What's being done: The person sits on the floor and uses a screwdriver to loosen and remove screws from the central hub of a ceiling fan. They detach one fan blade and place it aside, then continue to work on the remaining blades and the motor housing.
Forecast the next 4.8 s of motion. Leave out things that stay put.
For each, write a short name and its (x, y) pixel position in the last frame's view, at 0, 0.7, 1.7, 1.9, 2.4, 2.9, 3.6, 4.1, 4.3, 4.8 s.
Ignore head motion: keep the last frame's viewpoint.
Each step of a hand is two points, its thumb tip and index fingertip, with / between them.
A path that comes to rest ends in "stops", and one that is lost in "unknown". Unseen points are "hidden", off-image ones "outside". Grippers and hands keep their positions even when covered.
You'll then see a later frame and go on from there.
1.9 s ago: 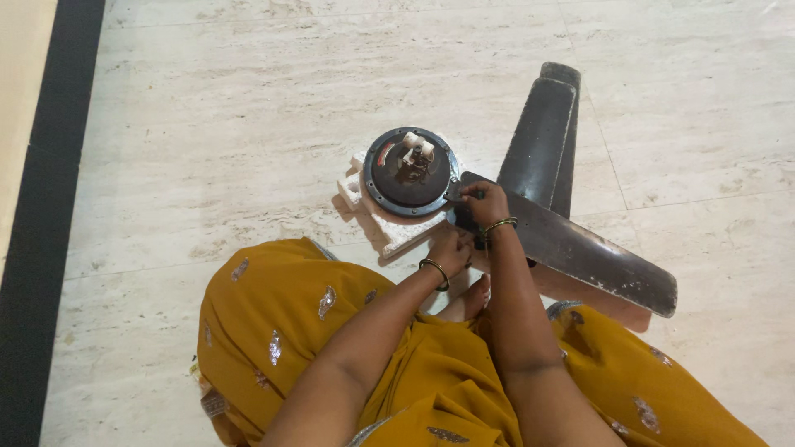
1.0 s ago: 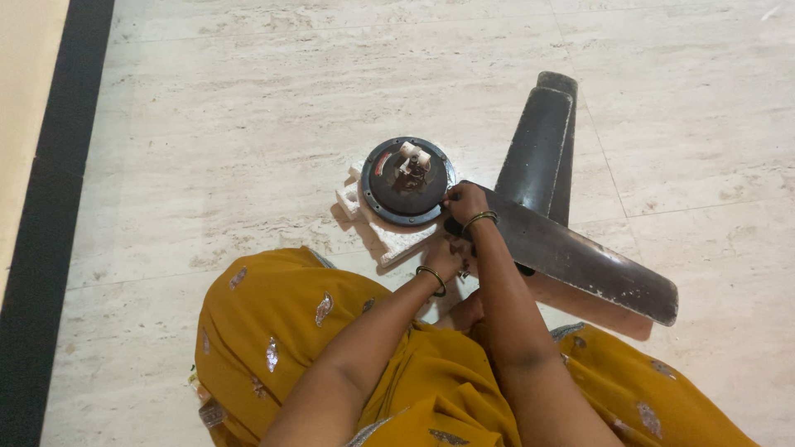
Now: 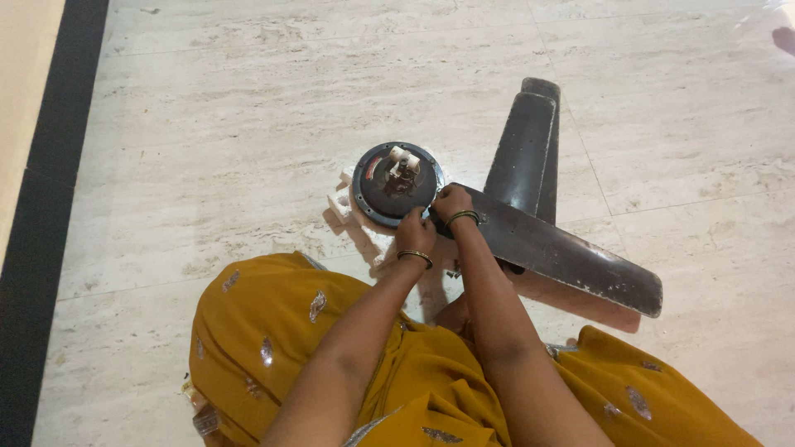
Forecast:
green-handled screwdriver: hidden hidden hidden hidden hidden hidden (475, 199) (469, 183) (461, 185) (457, 184)
left hand: (427, 219)/(423, 208) (428, 230)/(427, 228) (429, 231)/(422, 204) (427, 233)/(424, 204) (428, 236)/(427, 231) (426, 235)/(426, 233) (426, 239)/(426, 205) stops
right hand: (434, 202)/(438, 200) (433, 202)/(439, 201) (434, 198)/(439, 198) (433, 199)/(441, 197) (433, 199)/(437, 196) (434, 200)/(439, 196) (473, 192)/(475, 173) (473, 178)/(480, 162) (465, 180)/(471, 165) (459, 180)/(463, 165)

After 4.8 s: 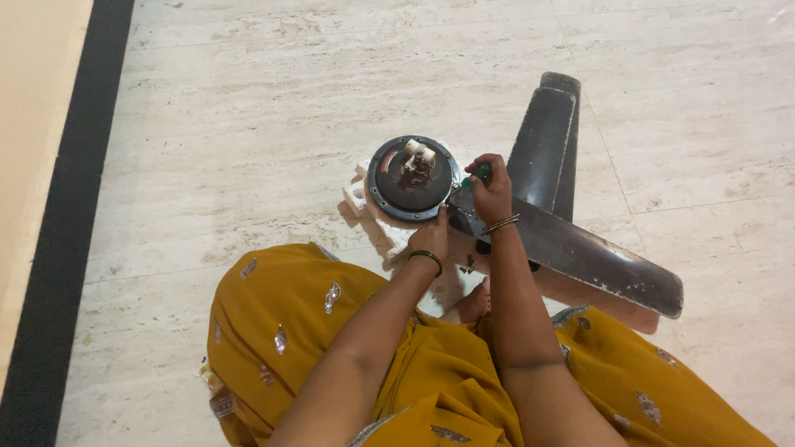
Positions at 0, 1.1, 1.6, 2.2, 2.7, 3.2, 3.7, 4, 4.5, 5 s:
left hand: (438, 234)/(439, 202) (439, 221)/(440, 204) (439, 205)/(440, 195) (442, 199)/(445, 195) stops
right hand: (473, 176)/(477, 162) (446, 198)/(446, 196) (446, 196)/(446, 193) (446, 196)/(453, 196) stops

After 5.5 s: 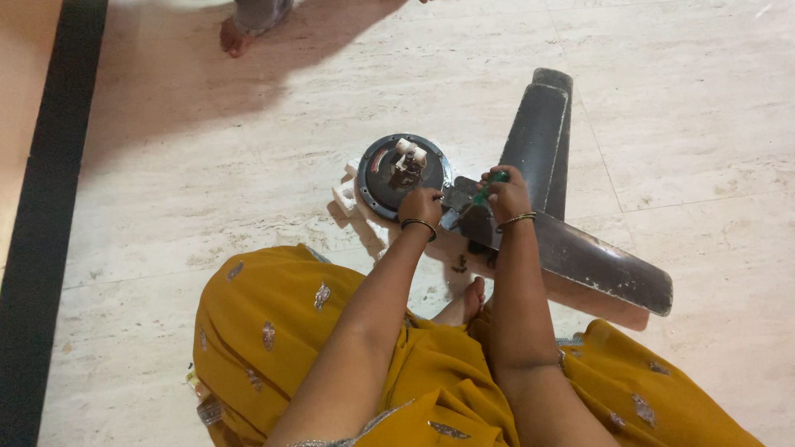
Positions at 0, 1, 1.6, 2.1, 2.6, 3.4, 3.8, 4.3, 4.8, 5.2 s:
green-handled screwdriver: (482, 195) (464, 181) (462, 180) (462, 181) (463, 181) (459, 181) (455, 181) stops
right hand: (489, 189)/(494, 169) (464, 179)/(471, 165) (453, 181)/(463, 171) (451, 181)/(462, 170) (452, 179)/(466, 168) (450, 179)/(461, 168) (439, 180)/(459, 172) (448, 183)/(453, 170) stops

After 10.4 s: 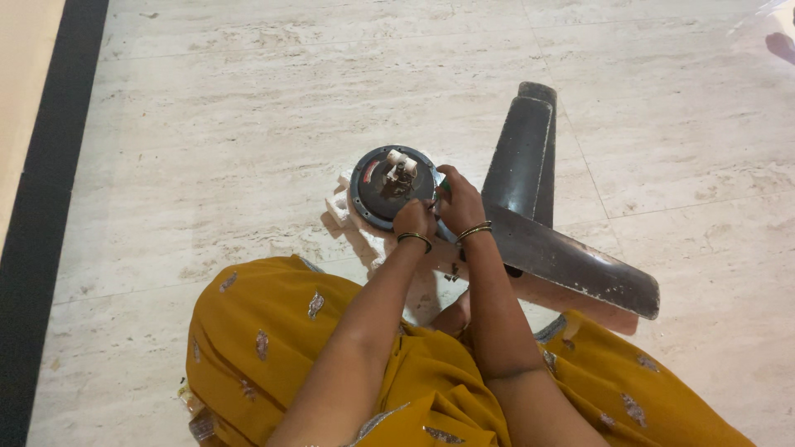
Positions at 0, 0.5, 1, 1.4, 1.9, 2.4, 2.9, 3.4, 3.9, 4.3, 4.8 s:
left hand: (431, 207)/(431, 206) (426, 202)/(428, 207) (429, 205)/(429, 206) (427, 202)/(429, 205) (418, 200)/(415, 209) (429, 203)/(425, 211) (428, 208)/(430, 205) (430, 203)/(425, 210) (428, 210)/(430, 206) (433, 212)/(432, 192) (432, 193)/(435, 189)
right hand: (442, 191)/(441, 173) (436, 183)/(447, 169) (439, 182)/(447, 174) (433, 185)/(446, 179) (425, 190)/(425, 170) (432, 185)/(446, 181) (438, 191)/(442, 179) (433, 186)/(447, 185) (436, 188)/(441, 174) (437, 179)/(452, 184) (437, 184)/(441, 175)

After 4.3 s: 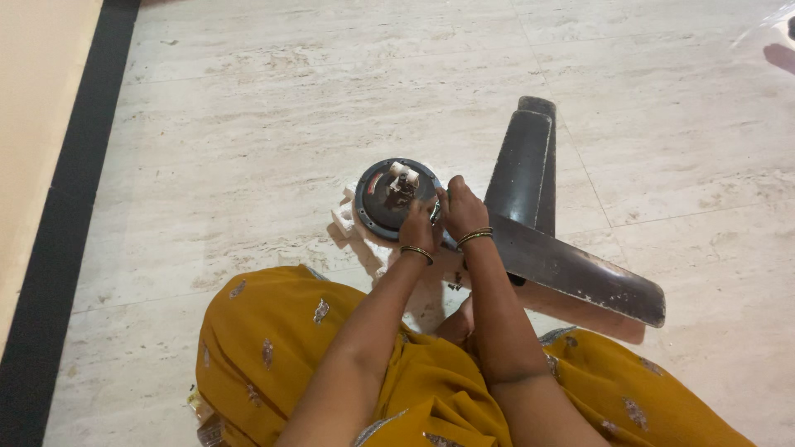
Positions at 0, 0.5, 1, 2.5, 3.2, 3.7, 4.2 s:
left hand: (437, 221)/(435, 201) (435, 202)/(437, 198) (404, 239)/(403, 223) (403, 282)/(399, 249) stops
right hand: (439, 187)/(454, 192) (438, 192)/(443, 184) (435, 189)/(445, 191) (445, 186)/(441, 172) (443, 190)/(442, 173) (450, 191)/(446, 175) (450, 192)/(444, 182)

